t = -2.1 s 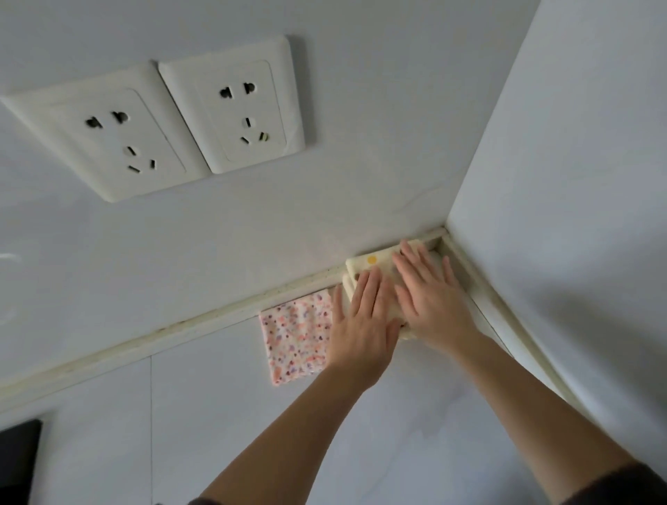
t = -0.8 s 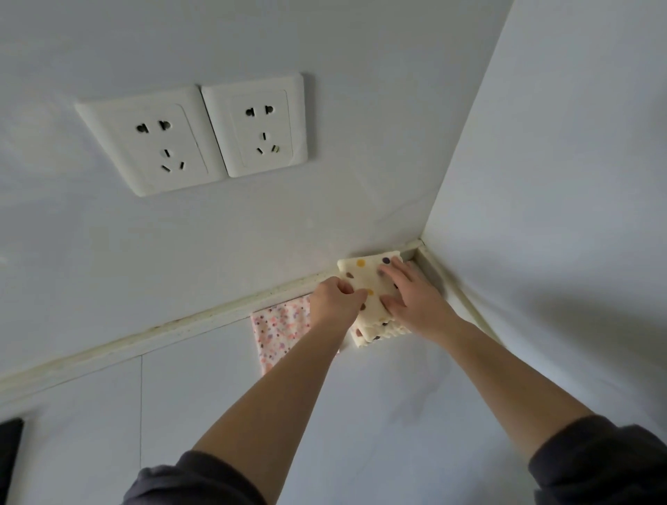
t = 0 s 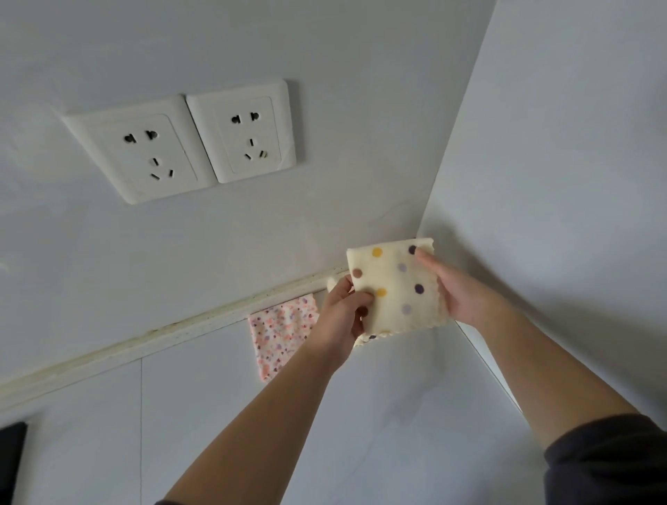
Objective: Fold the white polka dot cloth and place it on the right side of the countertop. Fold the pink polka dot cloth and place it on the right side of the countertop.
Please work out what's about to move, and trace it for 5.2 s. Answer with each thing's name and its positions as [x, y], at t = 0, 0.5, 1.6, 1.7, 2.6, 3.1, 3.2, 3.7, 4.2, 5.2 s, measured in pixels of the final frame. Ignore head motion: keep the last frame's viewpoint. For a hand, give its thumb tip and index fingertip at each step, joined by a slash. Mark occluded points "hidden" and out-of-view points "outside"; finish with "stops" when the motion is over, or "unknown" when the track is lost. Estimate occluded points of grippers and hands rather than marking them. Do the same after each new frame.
white polka dot cloth: [396, 287] [374, 295] [369, 299] [369, 299] [369, 299] hidden hidden hidden hidden hidden
left hand: [375, 299]/[380, 279] [340, 288]/[352, 305] [336, 347]/[323, 307] [289, 415]/[290, 356] unknown
right hand: [409, 253]/[394, 267] [381, 264]/[394, 281] [359, 328]/[366, 290] [328, 383]/[337, 333] unknown

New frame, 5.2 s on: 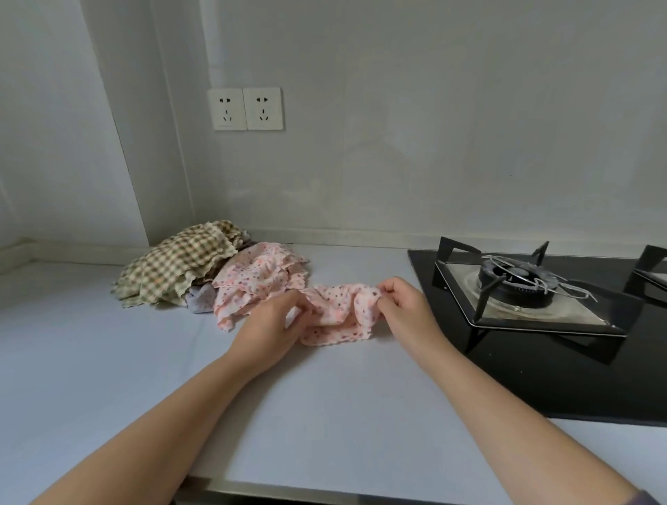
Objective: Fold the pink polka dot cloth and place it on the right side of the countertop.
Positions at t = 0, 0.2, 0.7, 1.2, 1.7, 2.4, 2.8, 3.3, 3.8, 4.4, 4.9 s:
pink polka dot cloth: [339, 313] [342, 318] [352, 315] [343, 301] [340, 237] [343, 333] [343, 354] [339, 345] [339, 317] [338, 310] [326, 315]
left hand: [307, 311]/[309, 314] [322, 315]/[312, 309] [291, 281]/[299, 270] [273, 245]/[276, 250] [285, 261]/[271, 202] [300, 312]/[293, 277] [315, 325]/[290, 340] [312, 335]/[313, 320] [325, 339]/[319, 330] [290, 342]/[297, 331] [275, 301]/[267, 319]
right hand: [381, 299]/[373, 302] [378, 289]/[372, 292] [403, 267]/[401, 271] [418, 255]/[403, 258] [417, 264]/[425, 218] [382, 311]/[377, 282] [371, 316]/[390, 337] [367, 329]/[352, 304] [340, 353]/[344, 314] [400, 316]/[380, 300] [382, 307]/[384, 317]

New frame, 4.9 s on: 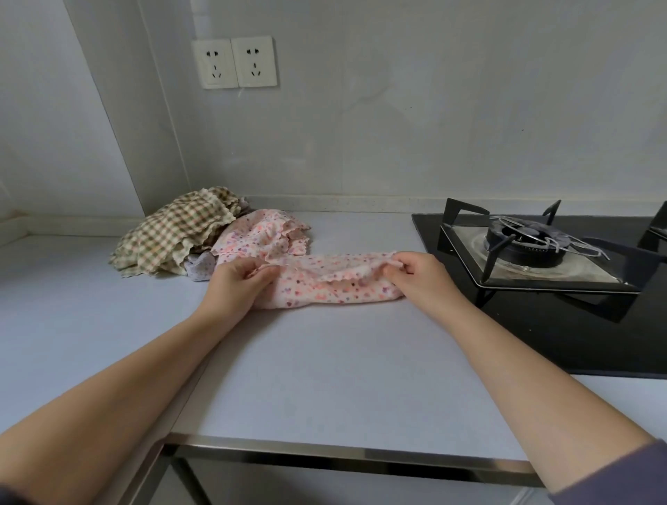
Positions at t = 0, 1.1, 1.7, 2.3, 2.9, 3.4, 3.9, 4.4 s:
pink polka dot cloth: [328, 279] [330, 293] [333, 304] [328, 306] [329, 314] [345, 291] [332, 281] [321, 304]
left hand: [276, 267]/[269, 284] [260, 272]/[246, 289] [255, 269]/[247, 287] [298, 288]/[293, 265] [285, 273]/[282, 283] [306, 290]/[300, 298] [309, 296]/[308, 276] [290, 279]/[283, 290]
right hand: [387, 270]/[389, 280] [401, 262]/[399, 269] [401, 267]/[405, 274] [356, 274]/[359, 254] [370, 278]/[351, 271] [353, 318]/[329, 273] [340, 282]/[323, 286] [353, 274]/[362, 272]

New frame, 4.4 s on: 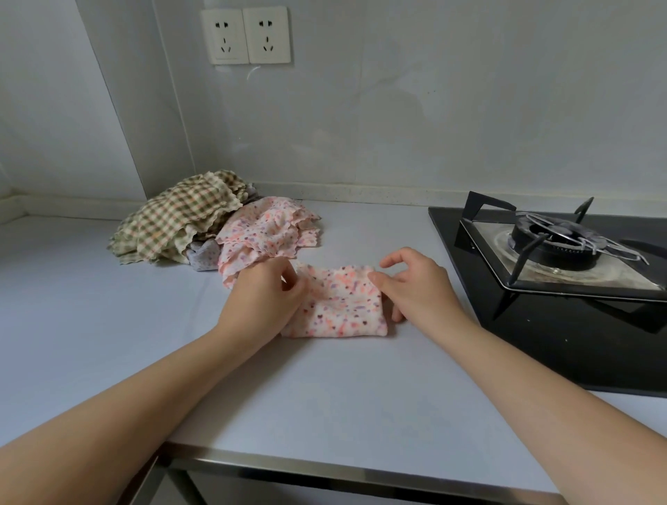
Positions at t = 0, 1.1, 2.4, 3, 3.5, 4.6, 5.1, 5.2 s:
pink polka dot cloth: [333, 302] [339, 276] [589, 4] hidden outside outside outside outside
left hand: [300, 274]/[293, 286] [309, 261]/[318, 233] outside unknown
right hand: [370, 271]/[379, 268] [359, 282]/[367, 277] outside unknown

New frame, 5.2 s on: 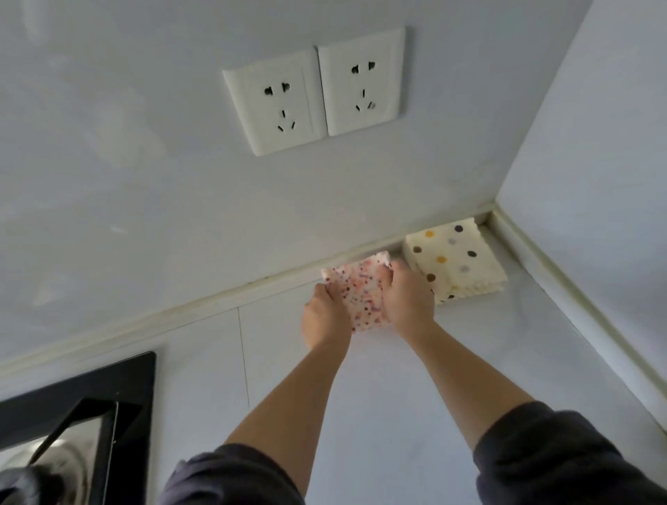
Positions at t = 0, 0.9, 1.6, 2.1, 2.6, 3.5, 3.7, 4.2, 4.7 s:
left hand: [329, 281]/[329, 298] [353, 303]/[342, 274] outside/[165, 472] unknown
right hand: [388, 260]/[391, 263] [367, 298]/[375, 283] [229, 478]/[245, 413] outside outside outside outside outside outside

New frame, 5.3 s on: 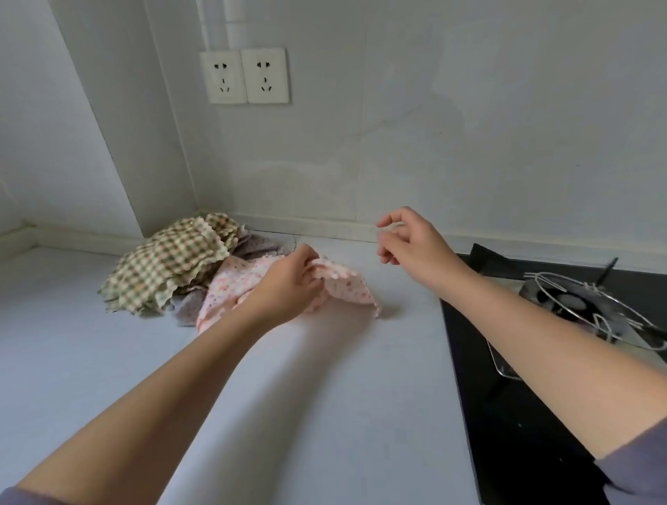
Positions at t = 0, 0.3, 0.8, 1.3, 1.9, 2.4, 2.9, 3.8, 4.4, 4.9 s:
pink polka dot cloth: [323, 284] [306, 354] [327, 361] [332, 378] [333, 346] [325, 342] [334, 374] [328, 378] [331, 374] [318, 386]
left hand: [316, 276]/[318, 267] [317, 299]/[301, 315] [232, 292]/[237, 302] [303, 349]/[302, 326] [306, 395]/[305, 369] [254, 328]/[258, 330] [250, 340]/[250, 355] [242, 326]/[233, 337] [235, 337]/[241, 322] [286, 394]/[286, 390]
right hand: [379, 235]/[375, 228] [364, 333]/[367, 335] [412, 289]/[418, 277] [361, 358]/[355, 338] [331, 414]/[351, 344] [405, 346]/[396, 346] [408, 342]/[436, 370] [401, 335]/[412, 348] [403, 333]/[405, 306] [384, 349]/[366, 332]

